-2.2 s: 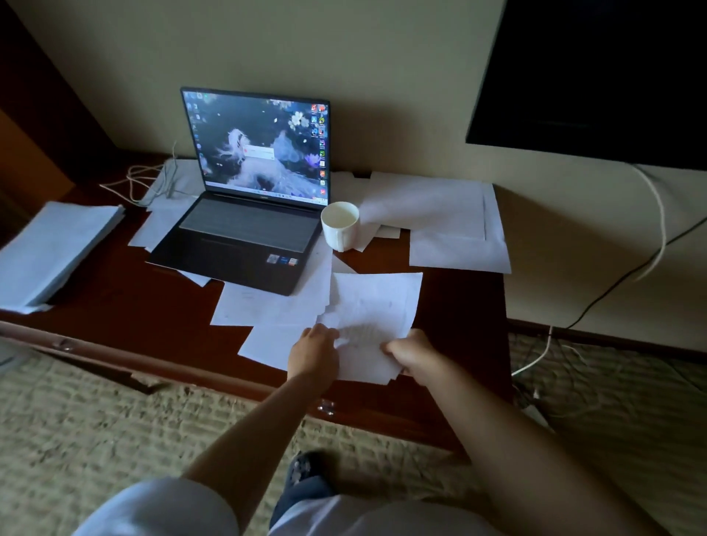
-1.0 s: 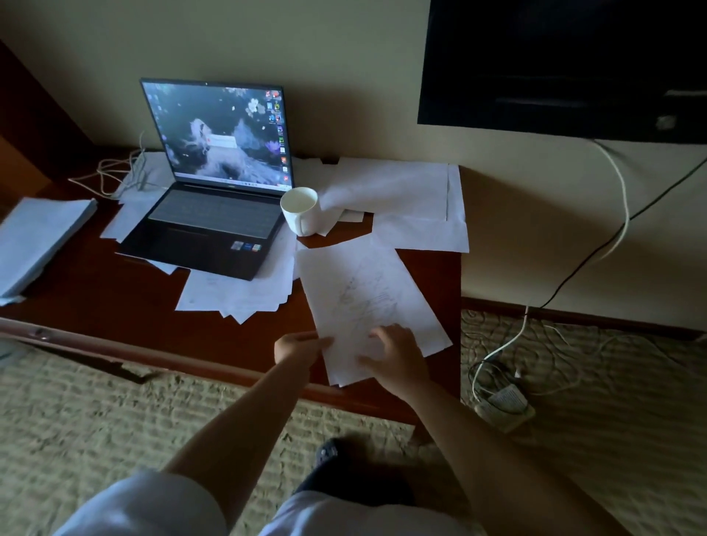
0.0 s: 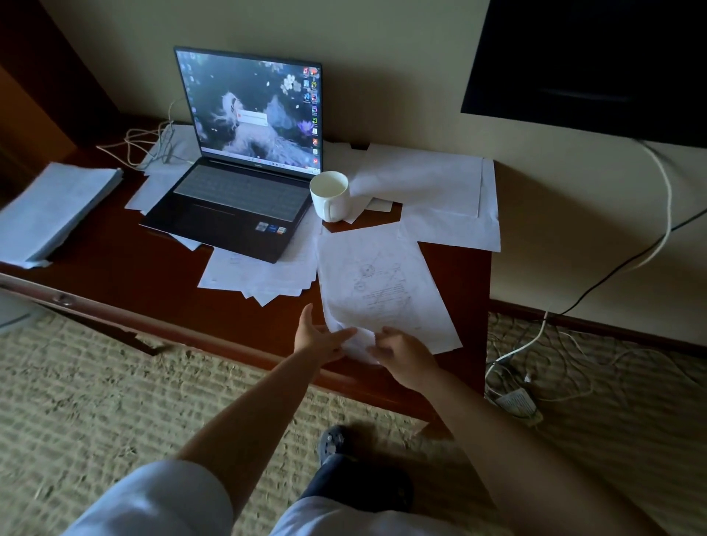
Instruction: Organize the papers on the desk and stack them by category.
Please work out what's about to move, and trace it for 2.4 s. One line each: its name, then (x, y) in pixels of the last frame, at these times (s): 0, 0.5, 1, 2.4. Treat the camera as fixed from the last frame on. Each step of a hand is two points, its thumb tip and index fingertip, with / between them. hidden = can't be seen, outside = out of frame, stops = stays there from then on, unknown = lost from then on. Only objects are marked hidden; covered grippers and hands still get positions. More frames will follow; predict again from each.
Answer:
white sheets with faint markings: (383, 290) (367, 310) (359, 260) (372, 290)
left hand: (357, 330)/(311, 304) (326, 320)/(327, 325) (315, 287)/(316, 275) (297, 270)/(299, 251)
right hand: (366, 347)/(371, 360) (356, 321)/(352, 342) (415, 274)/(425, 257) (366, 277)/(371, 262)

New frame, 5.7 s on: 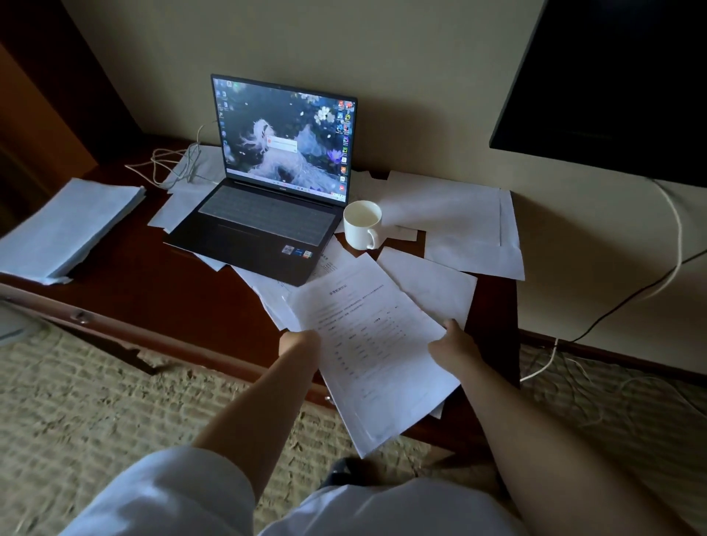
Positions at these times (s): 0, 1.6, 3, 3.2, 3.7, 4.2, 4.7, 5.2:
sheets with printed table: (370, 348) (374, 353) (445, 323) (463, 295) stops
sheet with dense text: hidden hidden (359, 310) (379, 322) (389, 329) (395, 330) (417, 332) (454, 344)
document with title page and red stamp: hidden hidden hidden hidden hidden hidden (378, 274) (360, 318)
left hand: (319, 337)/(313, 337) (311, 340)/(313, 340) (301, 297)/(313, 287) (333, 303)/(336, 295) (356, 306)/(348, 300) (357, 274)/(363, 290) (376, 269)/(371, 280) (337, 262)/(344, 272)
right hand: (440, 344)/(446, 326) (430, 344)/(420, 331) (452, 335)/(462, 329) (444, 301)/(430, 311) (427, 327)/(446, 310) (447, 337)/(445, 332) (483, 344)/(490, 338) (504, 335)/(519, 335)

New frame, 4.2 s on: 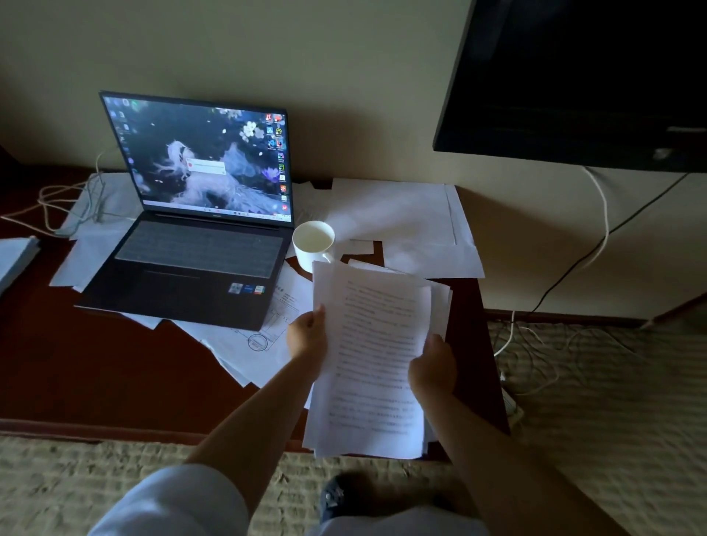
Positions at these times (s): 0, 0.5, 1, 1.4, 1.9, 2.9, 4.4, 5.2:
sheet with dense text: (370, 359) (393, 356) (431, 358) (418, 346) hidden hidden hidden hidden
document with title page and red stamp: hidden (345, 303) (331, 355) (321, 334) (372, 347) (396, 269) (395, 367) (386, 343)
left hand: (319, 306)/(329, 323) (339, 295)/(336, 310) (295, 295)/(304, 305) (276, 307)/(279, 304) (319, 297)/(326, 306) (406, 281)/(368, 265) (366, 380)/(364, 376) (357, 364)/(343, 349)
right hand: (424, 355)/(421, 349) (460, 355)/(464, 346) (478, 342)/(491, 338) (449, 331)/(453, 326) (468, 314)/(465, 329) (471, 253)/(488, 214) (443, 344)/(435, 342) (424, 286)/(395, 246)

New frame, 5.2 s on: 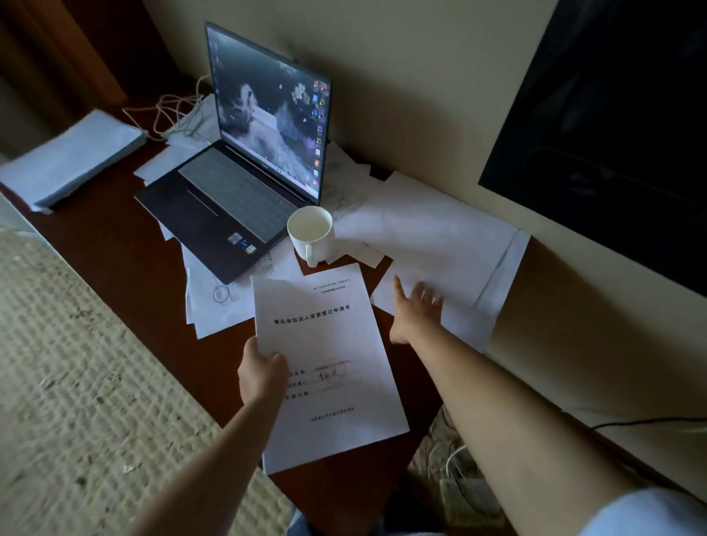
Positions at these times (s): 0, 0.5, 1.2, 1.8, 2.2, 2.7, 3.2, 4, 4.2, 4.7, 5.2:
document with title page and red stamp: (326, 362) (325, 366) (395, 420) (311, 484) (389, 424) (395, 419) (395, 419) (312, 496) (310, 494) (306, 504) (294, 497)
blank white sheet: (453, 313) (447, 308) (318, 366) (316, 380) (311, 379) (312, 377) (303, 368) (283, 402) (281, 404) (276, 411) (272, 417)
blank white sheet: (431, 238) (431, 238) (431, 238) (431, 238) (393, 262) (397, 266) (392, 269) (330, 358) (320, 359) (318, 370) (318, 363)
left hand: (273, 364)/(273, 344) (269, 359)/(245, 325) (260, 360)/(267, 377) (238, 386)/(248, 386) (248, 374)/(245, 383) (258, 372)/(250, 378) (258, 376)/(257, 376) (250, 394)/(246, 405) (245, 386)/(250, 405) (247, 393)/(248, 406) (238, 398)/(234, 415)
right hand: (405, 330)/(400, 272) (419, 307)/(412, 276) (299, 458)/(301, 466) (368, 388)/(364, 389) (333, 343)/(363, 303) (341, 321)/(360, 292) (399, 344)/(404, 342) (377, 430)/(378, 399) (356, 446)/(365, 411) (373, 420)/(375, 395) (296, 453)/(287, 436)

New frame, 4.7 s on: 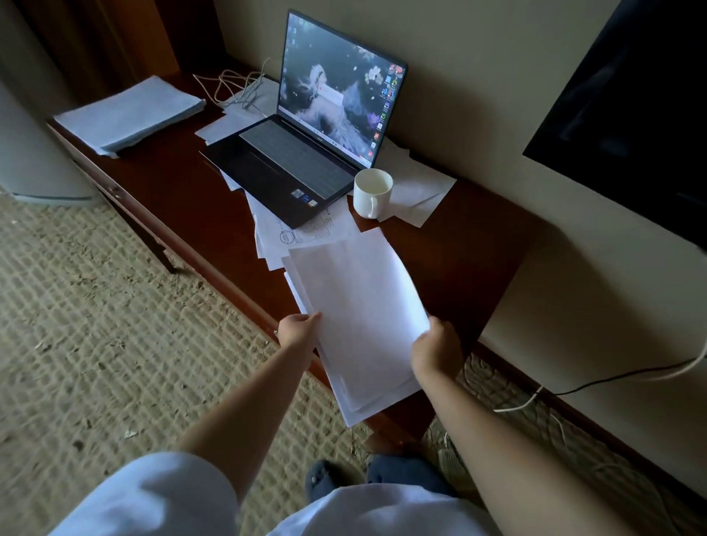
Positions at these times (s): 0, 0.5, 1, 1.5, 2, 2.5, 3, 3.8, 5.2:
document with title page and red stamp: (362, 414) (353, 407) (360, 404) (357, 347) (352, 280) (348, 202) (345, 251) (353, 231) (339, 249)
blank white sheet: (362, 315) (364, 305) (353, 309) (374, 266) (377, 231) (390, 241) (458, 241) hidden hidden
left hand: (318, 315)/(320, 324) (312, 317)/(313, 326) (317, 317)/(318, 322) (310, 283)/(317, 268) (322, 270)/(328, 258) (315, 257)/(331, 247) (267, 253)/(276, 231) (337, 237)/(322, 226) (315, 269)/(310, 270)
right hand: (433, 333)/(431, 318) (373, 353)/(362, 343) (420, 342)/(423, 334) (417, 273)/(416, 258) (410, 233)/(444, 203) (417, 221)/(432, 218) (493, 213)/(500, 200) (420, 187)/(427, 180) (410, 250)/(402, 250)

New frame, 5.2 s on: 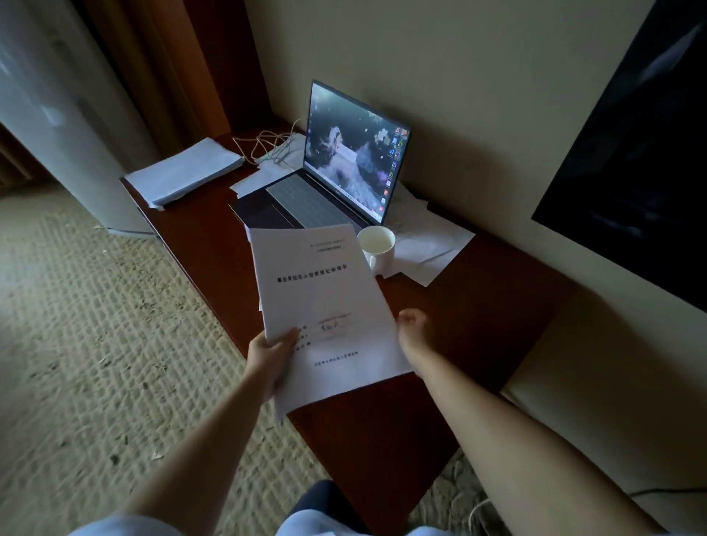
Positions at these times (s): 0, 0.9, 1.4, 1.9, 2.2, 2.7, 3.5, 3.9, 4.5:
document with title page and red stamp: (326, 312) (335, 243) (334, 243) (335, 268) (314, 292) (299, 342) (288, 360) (296, 370) (306, 400)
printed form with round seal: (425, 238) (415, 225) (414, 210) (441, 255) (432, 290) (421, 320) (414, 313) (413, 312) (442, 339)
plain white sheet: (437, 263) (444, 206) (441, 183) (508, 244) (498, 336) (484, 369) (407, 388) stops
left hand: (298, 331)/(294, 331) (318, 252)/(313, 256) (318, 253)/(310, 257) (318, 279)/(308, 283) (299, 311)/(292, 311) (281, 368)/(272, 365) (265, 385)/(256, 383) (274, 391)/(265, 390) (274, 425)/(275, 408)
right hand: (404, 316)/(398, 313) (408, 263)/(413, 267) (433, 251)/(435, 252) (456, 315)/(453, 316) (422, 363)/(426, 367) (406, 381)/(383, 406) (421, 362)/(447, 358) (446, 369)/(455, 364) (440, 418)/(425, 408)

